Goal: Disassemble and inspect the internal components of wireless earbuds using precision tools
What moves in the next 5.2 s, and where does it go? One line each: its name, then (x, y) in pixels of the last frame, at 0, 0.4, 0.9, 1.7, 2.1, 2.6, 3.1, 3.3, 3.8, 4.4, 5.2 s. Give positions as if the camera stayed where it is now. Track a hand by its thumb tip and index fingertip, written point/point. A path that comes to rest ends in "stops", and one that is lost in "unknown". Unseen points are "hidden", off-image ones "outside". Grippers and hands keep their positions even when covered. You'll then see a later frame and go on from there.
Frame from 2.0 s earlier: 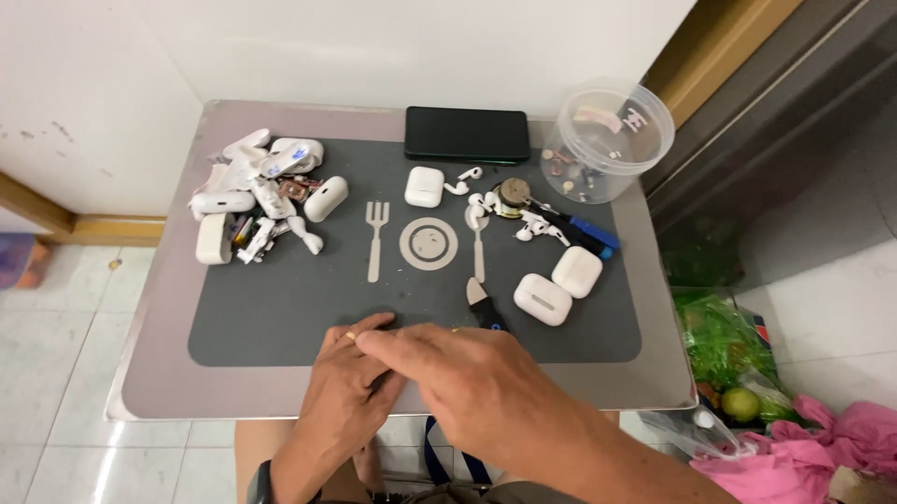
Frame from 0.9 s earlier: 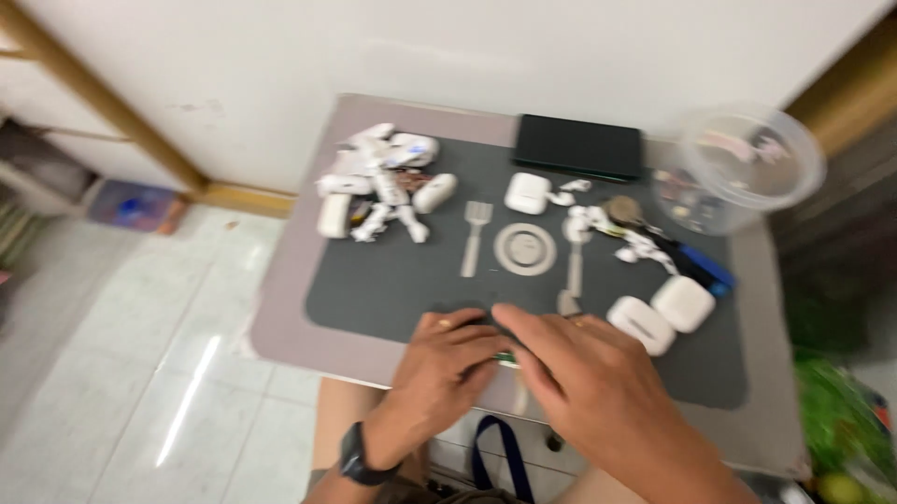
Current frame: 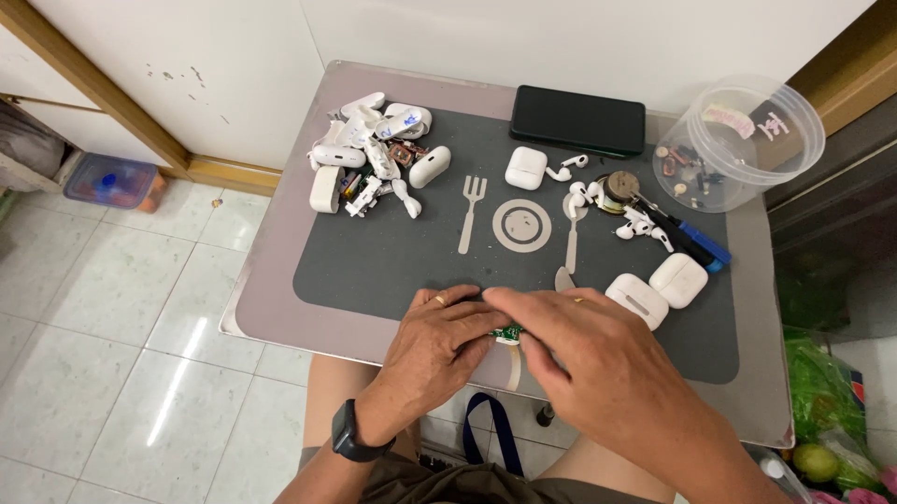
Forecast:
black precision screwdriver: hidden (551, 327) (546, 329) (538, 331) (553, 333) (565, 342) (703, 354) (732, 365) (718, 366) (536, 348) (515, 345)
green circuit board with battery: (506, 332) (506, 333) (503, 333) (505, 333) (511, 339) (524, 340) (517, 333) (506, 335) (506, 335) (485, 332) (482, 335)
white plastic inner case frame: (507, 340) (507, 341) (505, 340) (502, 339) (507, 340) (514, 340) (520, 340) (507, 344) (507, 344) (486, 342) (483, 343)
left hand: (489, 334)/(508, 318) (487, 333)/(509, 318) (494, 334)/(507, 323) (512, 349)/(510, 317) (518, 346)/(521, 328) (516, 346)/(522, 335) (515, 331)/(519, 334) (519, 279)/(521, 278) (480, 245)/(453, 267) (484, 350)/(479, 325) (478, 349)/(478, 328)
right hand: (527, 333)/(494, 287) (528, 317)/(524, 296) (521, 320)/(499, 282) (524, 331)/(516, 278) (545, 334)/(516, 278) (559, 346)/(540, 290) (735, 350)/(758, 321) (772, 353)/(773, 332) (761, 360)/(781, 334) (528, 340)/(549, 304) (508, 337)/(514, 302)

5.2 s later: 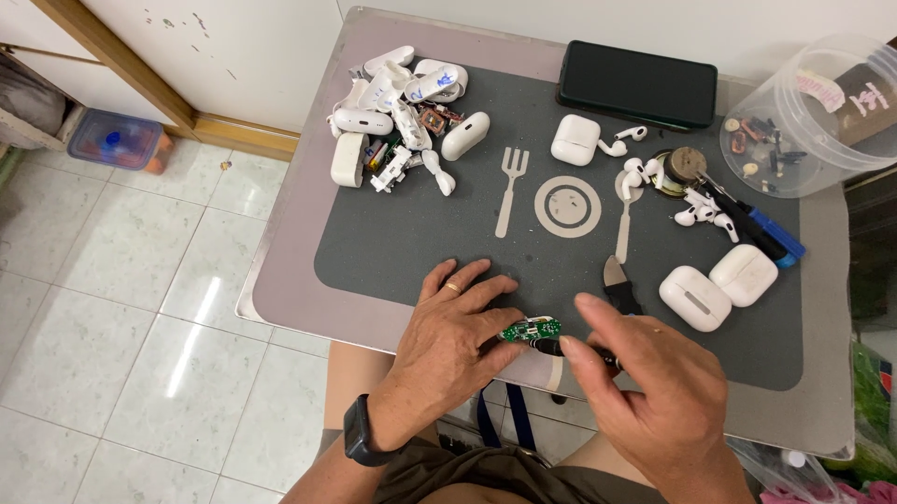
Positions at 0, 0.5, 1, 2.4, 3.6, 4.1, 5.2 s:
green circuit board with battery: (530, 330) hidden hidden hidden (506, 335) (505, 337) hidden
left hand: (522, 344)/(522, 321) (517, 336)/(516, 313) (514, 333)/(516, 314) (522, 333)/(509, 342) (527, 339)/(518, 322) (527, 343)/(529, 319) (526, 342)/(530, 324)
right hand: (567, 338)/(580, 301) (520, 343)/(477, 310) (538, 337)/(514, 344) (517, 325)/(506, 307) (528, 349)/(475, 313) (524, 338)/(484, 302) (523, 330)/(509, 314)

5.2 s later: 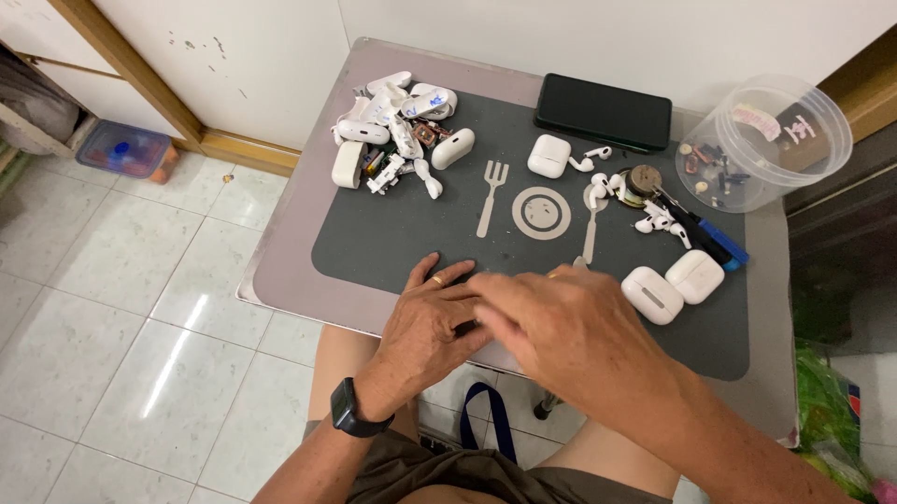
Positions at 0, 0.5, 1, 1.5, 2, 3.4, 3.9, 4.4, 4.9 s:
green circuit board with battery: hidden hidden hidden (476, 323) hidden (487, 318) (490, 320) (493, 323) (517, 311)
left hand: (498, 327)/(502, 312) (495, 324)/(491, 319) (496, 325)/(495, 306) (496, 326)/(499, 315) (491, 328)/(479, 324) (497, 330)/(501, 304) (494, 328)/(500, 309) stops
right hand: (491, 305)/(479, 290) (490, 325)/(450, 297) (496, 331)/(442, 296) (486, 302)/(457, 275) (491, 323)/(446, 300) (486, 322)/(461, 268) (497, 328)/(460, 275) (508, 324)/(468, 274) (580, 343)/(563, 309)

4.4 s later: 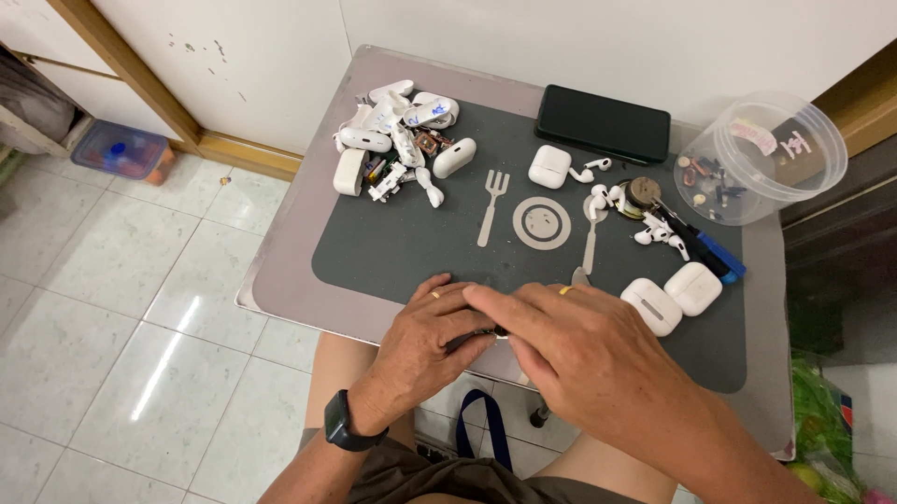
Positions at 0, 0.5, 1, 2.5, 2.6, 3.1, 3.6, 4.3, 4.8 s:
black precision screwdriver: hidden (579, 341) (723, 349) (732, 344) (746, 348) (742, 336) (734, 336) (792, 377) (591, 387)
green circuit board with battery: (495, 332) (518, 320) (515, 317) (507, 279) (507, 279) (503, 283) (444, 233) (400, 199) (400, 199)
white plastic inner case frame: hidden (515, 333) (516, 317) (516, 317) (516, 317) (516, 317) (516, 317) (508, 312) (557, 369)
left hand: (493, 336)/(498, 322) (497, 331)/(502, 323) (497, 326)/(500, 317) (496, 219)/(494, 229) (495, 251)/(490, 238) (491, 286)/(491, 278) (429, 232)/(425, 213) (501, 332)/(498, 314) (569, 397)/(564, 367)
right hand: (511, 335)/(473, 284) (583, 354)/(565, 320) (756, 367)/(749, 351) (773, 369)/(758, 352) (771, 368)/(762, 348) (763, 369)/(760, 345) (757, 365)/(753, 343) (780, 386)/(797, 358) (557, 386)/(545, 364)

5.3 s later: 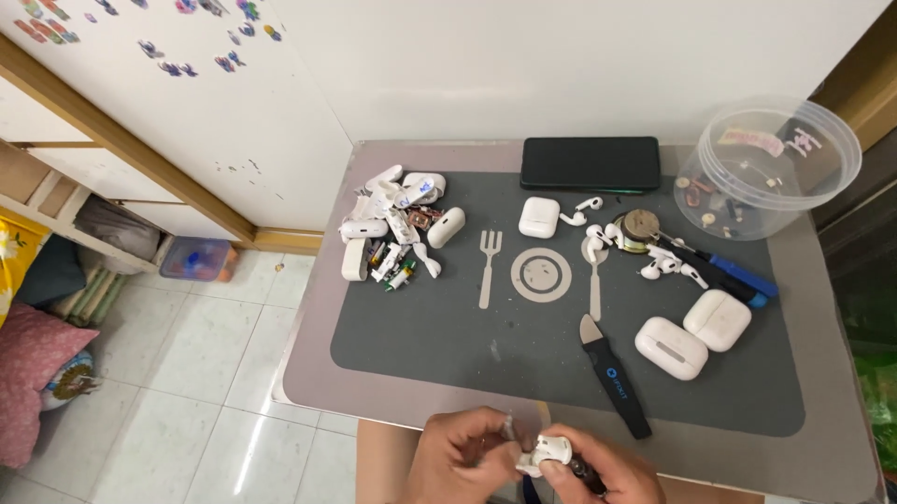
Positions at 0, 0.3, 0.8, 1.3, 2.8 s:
black precision screwdriver: (589, 476) (540, 468) outside (860, 409) (653, 439)
white plastic inner case frame: (544, 455) (512, 433) (412, 205) hidden hidden
white earbud case with grey label: (671, 349) (671, 349) (671, 349) (676, 360) (489, 381)
left hand: (510, 448)/(518, 457) (484, 376)/(495, 389) (417, 201)/(397, 209) (659, 377)/(690, 335) (489, 359)/(479, 316)
right hand: (546, 455)/(544, 442) (509, 443)/(514, 415) (872, 407)/(873, 387) (828, 405)/(832, 382) (637, 412)/(659, 370)

